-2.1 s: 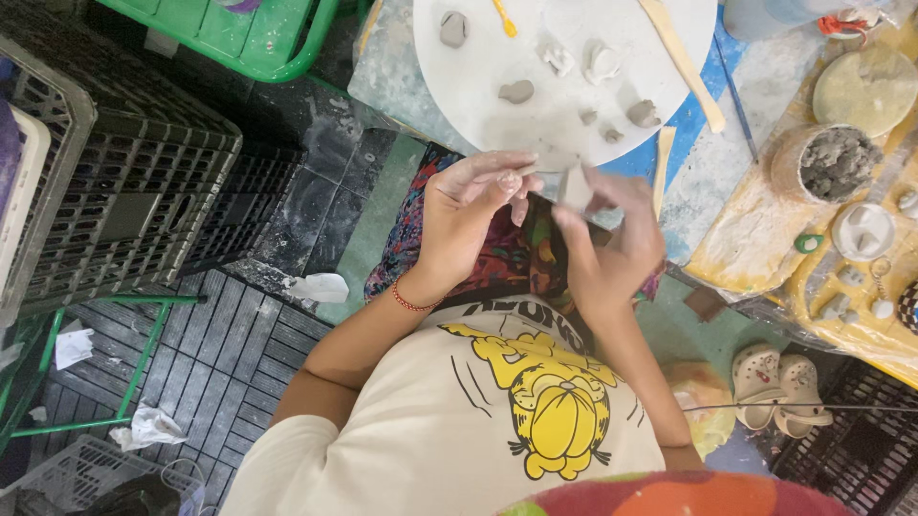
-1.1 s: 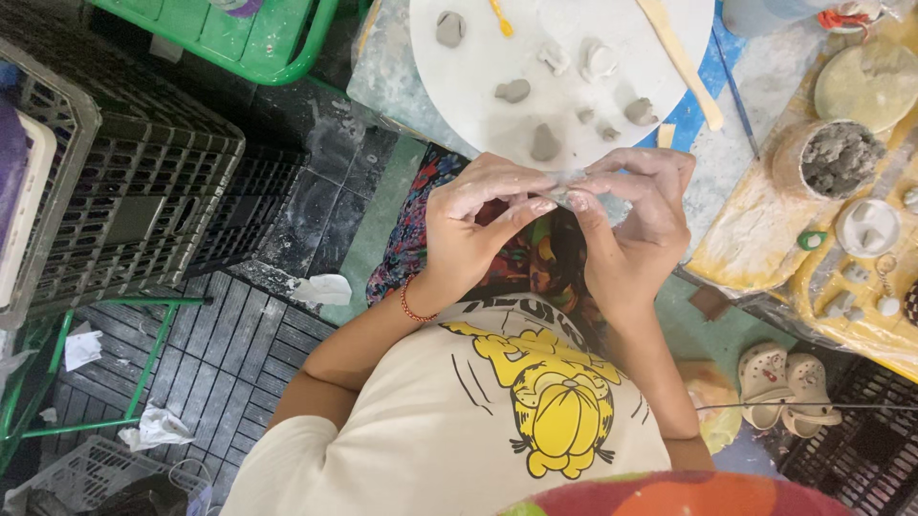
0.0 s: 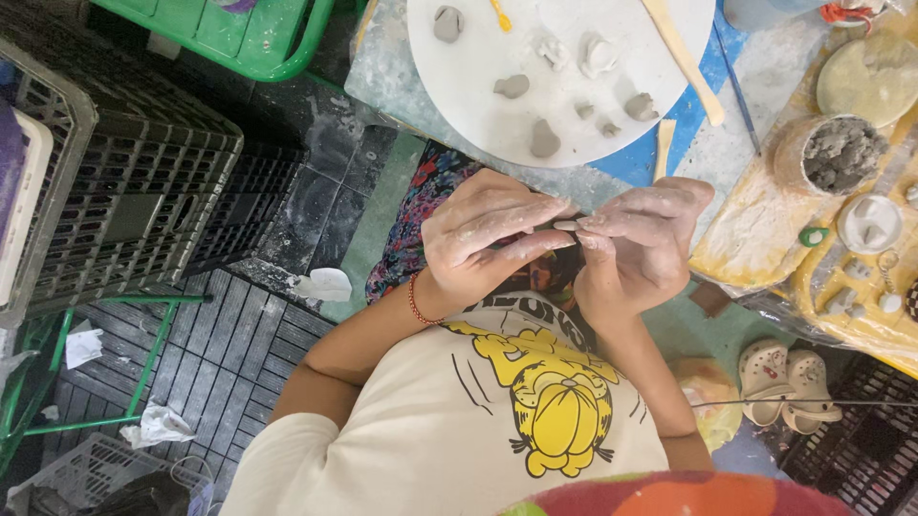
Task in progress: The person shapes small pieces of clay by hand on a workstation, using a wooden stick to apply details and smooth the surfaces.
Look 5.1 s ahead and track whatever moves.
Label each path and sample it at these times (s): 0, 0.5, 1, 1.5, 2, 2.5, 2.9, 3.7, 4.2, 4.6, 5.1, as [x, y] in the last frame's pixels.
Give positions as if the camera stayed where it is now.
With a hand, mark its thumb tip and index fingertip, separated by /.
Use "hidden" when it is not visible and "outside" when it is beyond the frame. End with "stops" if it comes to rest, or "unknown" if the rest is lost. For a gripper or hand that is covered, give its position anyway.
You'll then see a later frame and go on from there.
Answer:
small flat gray clay piece: [565, 225] [537, 182] [570, 213] [578, 219] [586, 229] [576, 224] [580, 226] [514, 183] [500, 182] [556, 156] [735, 50]
yellow sculpting tool with a rounded tip: [496, 7] [496, 7] [496, 7] [496, 7] [496, 7] [496, 7] [496, 7] [496, 7] outside [690, 112] [868, 36]
left hand: [561, 240]/[556, 207] [524, 190]/[535, 172] [549, 218]/[571, 199] [559, 224]/[581, 214] [571, 238]/[587, 221] [568, 235]/[584, 221] [567, 236]/[583, 224] [502, 192]/[512, 182] [492, 192]/[507, 175] [549, 166]/[568, 152] [729, 52]/[745, 49]
right hand: [584, 217]/[595, 222] [577, 203]/[604, 186] [567, 225]/[586, 203] [570, 232]/[590, 208] [576, 234]/[593, 215] [572, 238]/[590, 214] [567, 239]/[586, 214] [575, 170]/[561, 133] outside [651, 135]/[653, 111] [813, 50]/[821, 44]

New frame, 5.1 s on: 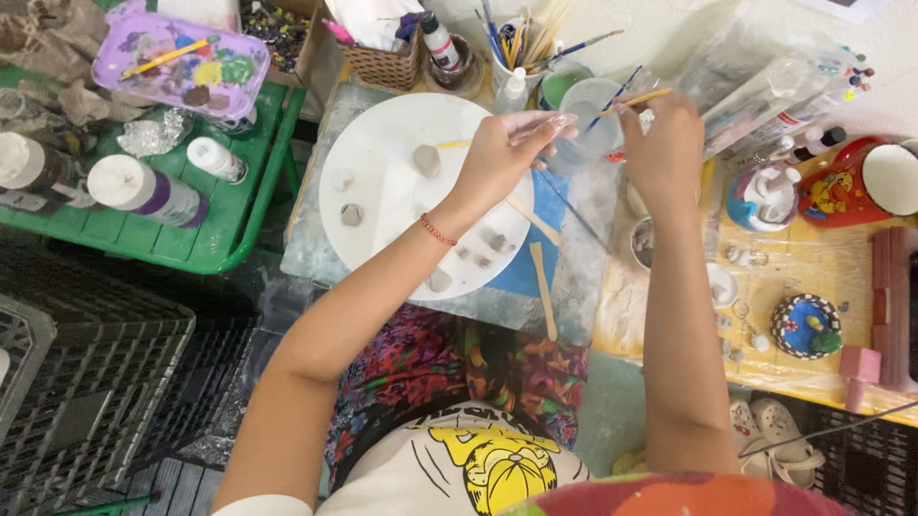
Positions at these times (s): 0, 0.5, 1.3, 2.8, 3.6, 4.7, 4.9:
small flat gray clay piece: [562, 122] [574, 123] [598, 277] [561, 271] [519, 257] [428, 210] [416, 203]
larger gray clay piece: [439, 280] [439, 280] [439, 280] [439, 280] [439, 280] [473, 250] [467, 272]
yellow sculpting tool with a rounded tip: [641, 97] [715, 103] [725, 259] [659, 238] [626, 214] [482, 239] [486, 251]
left hand: [555, 124]/[572, 119] [560, 135]/[581, 123] [577, 282]/[599, 269] [549, 281]/[572, 256] [503, 269]/[524, 247] [448, 266]/[430, 224] [453, 285]/[446, 257]
right hand: [623, 111]/[628, 106] [695, 108]/[685, 105] [701, 257]/[694, 257] [653, 236]/[645, 240] [638, 213]/[624, 224] [484, 259]/[502, 254] [491, 267]/[506, 262]

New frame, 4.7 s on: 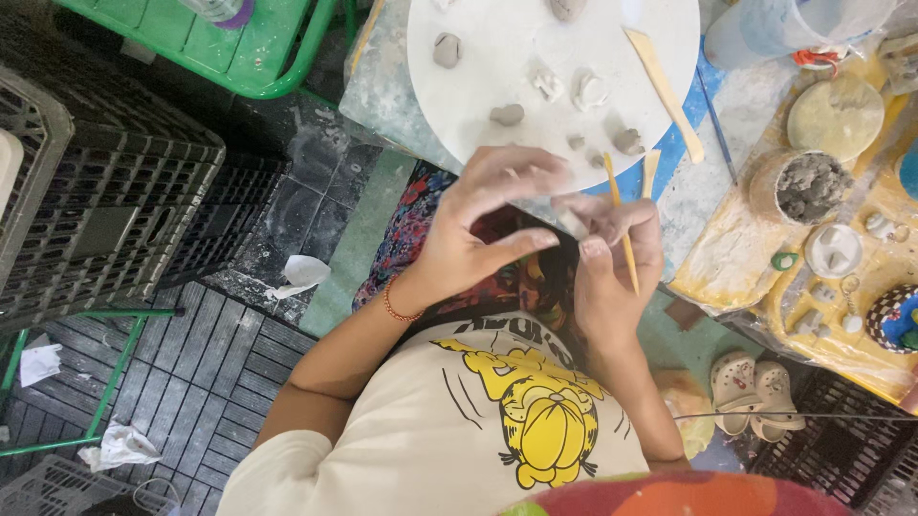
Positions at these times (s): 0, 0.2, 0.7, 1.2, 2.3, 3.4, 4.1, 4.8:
small flat gray clay piece: [529, 160] [512, 147] stops
larger gray clay piece: [572, 222] [570, 251] [591, 289] [599, 300] [609, 297] [611, 290] [596, 279] [611, 285]
yellow sculpting tool with a rounded tip: [621, 225] [640, 248] [694, 332] [688, 317] [702, 316] [703, 318] [705, 298] [727, 299]
left hand: [553, 240]/[552, 188] [556, 264]/[563, 234] [575, 301]/[591, 276] [585, 309]/[602, 281] [586, 305]/[605, 283] [596, 302]/[610, 275] [597, 307]/[605, 260] [598, 295]/[619, 269]
right hand: [590, 239]/[607, 235] [611, 257]/[617, 249] [690, 329]/[697, 318] [677, 307]/[701, 305] [709, 308]/[712, 307] [706, 297]/[706, 309] [595, 296]/[671, 303] [654, 300]/[690, 299]

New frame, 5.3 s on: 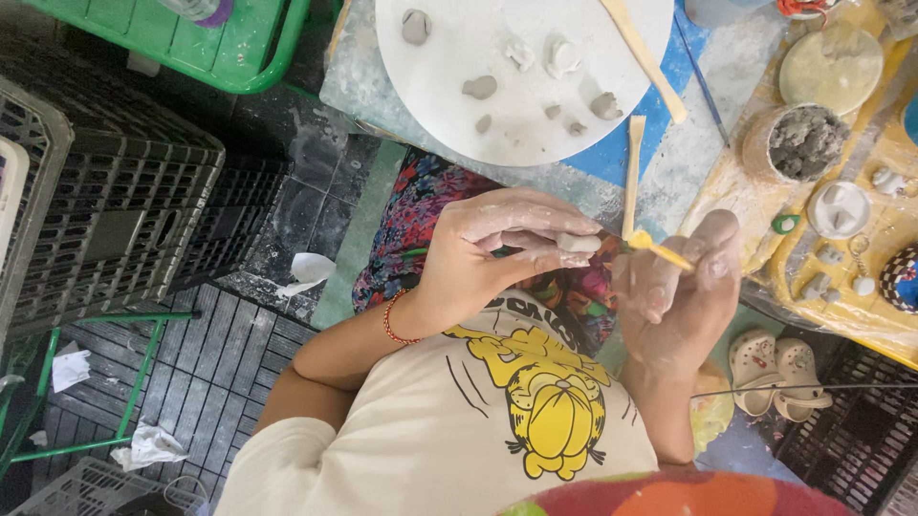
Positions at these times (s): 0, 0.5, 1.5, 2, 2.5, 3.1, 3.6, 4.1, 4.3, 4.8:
small flat gray clay piece: [483, 123] [483, 123] [483, 123] [483, 123] [483, 123] [483, 123] [483, 123] [524, 159] [592, 170] outside
larger gray clay piece: [578, 244] [588, 265] [586, 268] [587, 266] [578, 262] [443, 190] [438, 181] [462, 179] [519, 186] [713, 59]
yellow sculpting tool with a rounded tip: [664, 252] [670, 274] [664, 287] [672, 286] [661, 282] [534, 174] [488, 114] [559, 134] stops
left hand: [568, 256]/[587, 225] [567, 274]/[590, 245] [569, 274]/[592, 249] [574, 274]/[593, 245] [568, 270]/[587, 246] [442, 208]/[437, 180] [442, 197]/[441, 166] [462, 198]/[461, 166] [518, 207]/[530, 170] [726, 83]/[748, 26]
right hand: [725, 257]/[689, 270] [692, 272]/[685, 282] [672, 276]/[677, 277] [684, 279]/[685, 279] [676, 268]/[670, 277] [542, 196]/[541, 172] [477, 160]/[497, 122] [522, 164]/[530, 155] [601, 175]/[600, 184] outside

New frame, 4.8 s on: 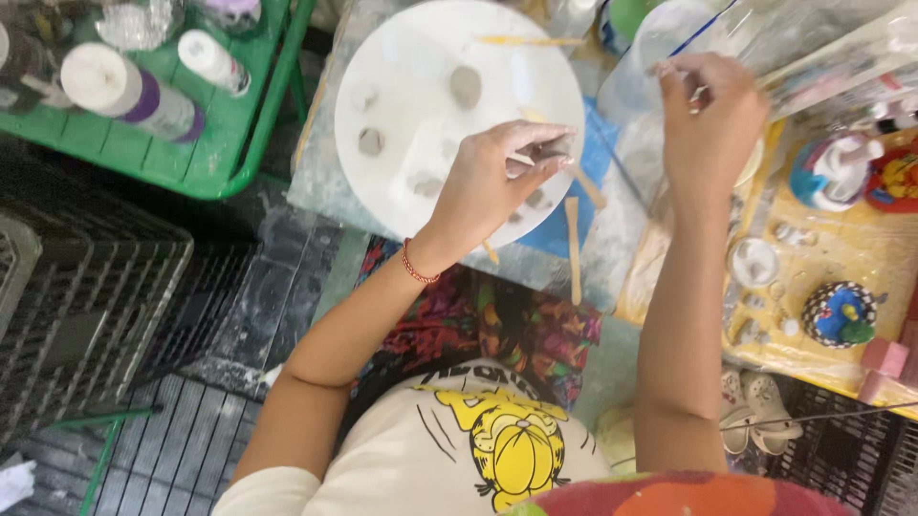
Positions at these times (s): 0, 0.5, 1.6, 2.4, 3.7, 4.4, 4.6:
small flat gray clay piece: [656, 69] [630, 83] [622, 288] [595, 304] [583, 289] hidden hidden
larger gray clay piece: [554, 149] [550, 152] [579, 273] [579, 298] [559, 294] [548, 302] [544, 301]
left hand: [566, 164]/[570, 127] [562, 169]/[566, 136] [566, 286]/[589, 243] [557, 324]/[581, 277] [542, 296]/[563, 270] [534, 303]/[549, 277] [534, 300]/[549, 274]
right hand: [672, 75]/[674, 65] [632, 88]/[640, 78] [633, 302]/[642, 280] [596, 312]/[621, 305] [592, 289]/[592, 279] [575, 295]/[581, 281] [572, 299]/[578, 273]

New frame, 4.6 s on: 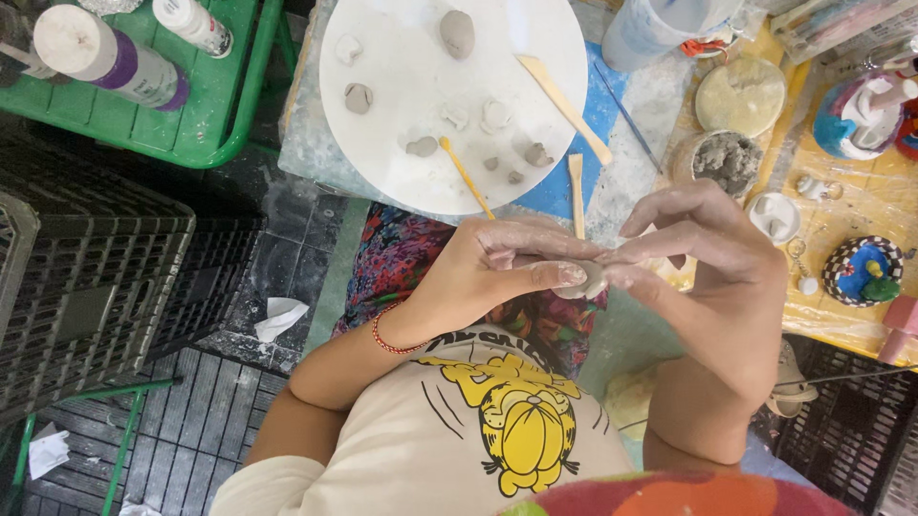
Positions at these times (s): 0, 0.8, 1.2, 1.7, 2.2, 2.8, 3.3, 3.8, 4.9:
larger gray clay piece: [581, 280] [576, 278] [570, 282] [574, 275] [578, 255] [575, 254] [575, 248] [569, 244] [575, 260]
left hand: [569, 278]/[589, 248] [555, 269]/[580, 260] [554, 274]/[576, 270] [550, 270]/[570, 258] [559, 271]/[566, 233] [558, 275]/[567, 232] [557, 270]/[565, 227] [552, 263]/[552, 210] [548, 247]/[591, 241]
right hand: [614, 279]/[625, 251] [594, 269]/[612, 257] [591, 270]/[597, 273] [624, 244]/[609, 245] [584, 266]/[618, 248] [594, 256]/[603, 252] [599, 264]/[624, 237] [583, 293]/[600, 246] [583, 292]/[630, 239]

